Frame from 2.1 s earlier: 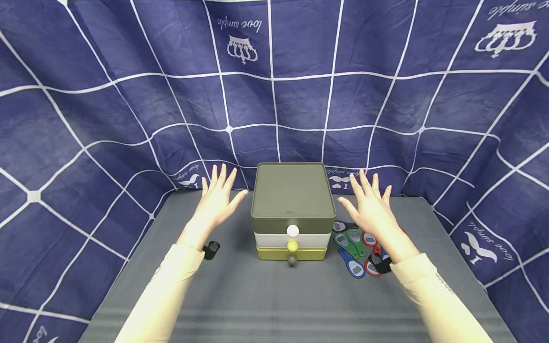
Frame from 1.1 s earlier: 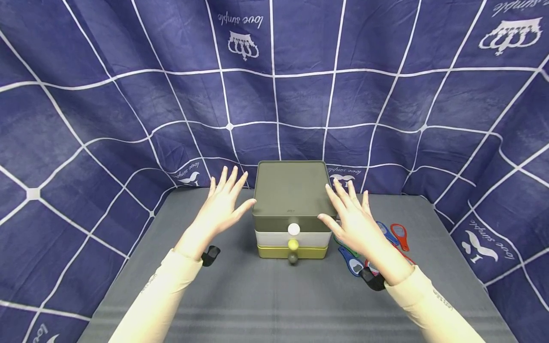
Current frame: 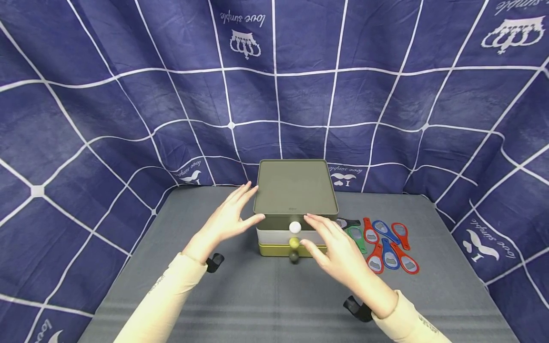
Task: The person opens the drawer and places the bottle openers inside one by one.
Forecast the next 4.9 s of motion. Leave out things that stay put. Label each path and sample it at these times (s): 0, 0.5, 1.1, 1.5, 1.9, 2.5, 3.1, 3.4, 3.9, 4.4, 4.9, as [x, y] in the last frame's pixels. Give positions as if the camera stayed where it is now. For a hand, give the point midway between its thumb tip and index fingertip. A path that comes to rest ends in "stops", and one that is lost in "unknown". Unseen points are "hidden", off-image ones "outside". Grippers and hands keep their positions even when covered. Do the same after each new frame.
olive green drawer with white knob: [295, 222] [295, 222] [295, 222] [296, 222] [296, 222] [296, 227] [296, 237] stops
right hand: [301, 232] [299, 236] [296, 234] [296, 230] [296, 230] [295, 237] [294, 259] [295, 265] [297, 268] [323, 278] [356, 264]

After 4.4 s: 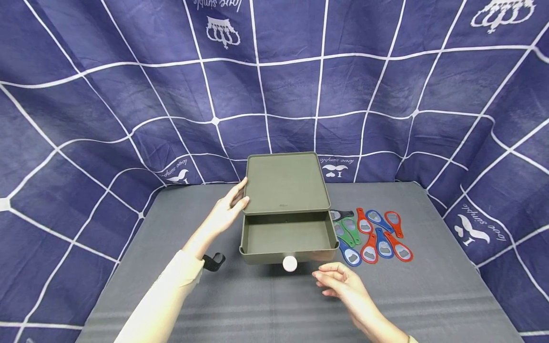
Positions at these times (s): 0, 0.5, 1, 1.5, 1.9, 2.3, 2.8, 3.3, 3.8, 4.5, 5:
blue bottle opener: [349, 253] [349, 253] [346, 252] [348, 255] [351, 249] [357, 208] [315, 214] [289, 242] [286, 246] stops
right hand: [316, 275] [350, 257] [348, 257] [351, 260] [355, 251] [364, 209] [318, 213] [288, 240] [288, 243] [347, 208] [345, 229]

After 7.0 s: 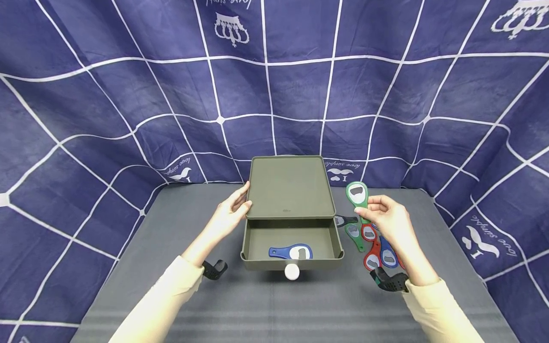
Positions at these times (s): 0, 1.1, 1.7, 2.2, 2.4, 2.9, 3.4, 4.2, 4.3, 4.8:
green bottle opener: [359, 202] [293, 253] stops
green bottle opener: [355, 236] [355, 236] [355, 236] [355, 236] [355, 236] [355, 236] [357, 237] [353, 238] [353, 236] [356, 208]
right hand: [359, 208] [296, 253] [307, 231] [360, 212] [364, 223] [359, 239] [359, 246] [356, 249] [356, 246] [360, 221]

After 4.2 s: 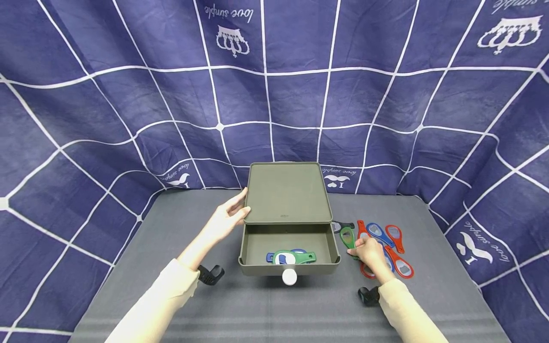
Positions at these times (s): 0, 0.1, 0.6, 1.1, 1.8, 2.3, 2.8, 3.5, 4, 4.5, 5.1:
green bottle opener: [350, 242] [350, 240] [353, 212] [329, 213] [284, 243] stops
right hand: [353, 254] [353, 252] [357, 226] [334, 226] [290, 251] [287, 248] [291, 244] [303, 242] [302, 286] [289, 299] [288, 288]

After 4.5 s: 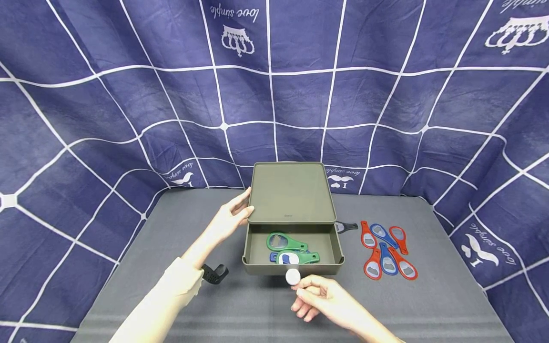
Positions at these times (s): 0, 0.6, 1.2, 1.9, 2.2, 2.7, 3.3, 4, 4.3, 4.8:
olive green drawer with white knob: [293, 249] [293, 249] [292, 245] [292, 232] stops
white drawer with yellow knob: hidden hidden hidden [289, 245] [289, 245] [289, 245] [289, 245] [291, 245] [292, 250] [292, 256]
right hand: [293, 299] [291, 287] [289, 273] [288, 245] [288, 242] [289, 245] [286, 261] [287, 255] [289, 262] [289, 278]

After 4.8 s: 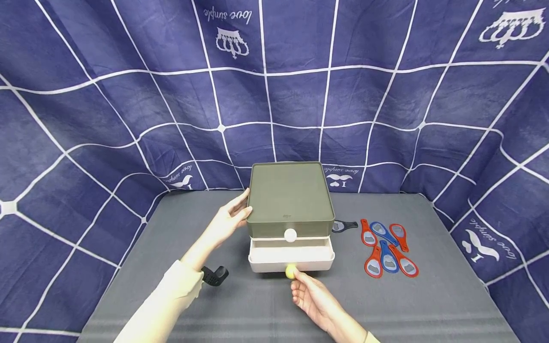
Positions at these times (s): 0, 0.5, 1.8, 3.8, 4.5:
red bottle opener: [405, 263] [405, 263] [405, 263] [403, 266] [395, 252]
right hand: [288, 278] [288, 291] [308, 299] [406, 265] [396, 249]

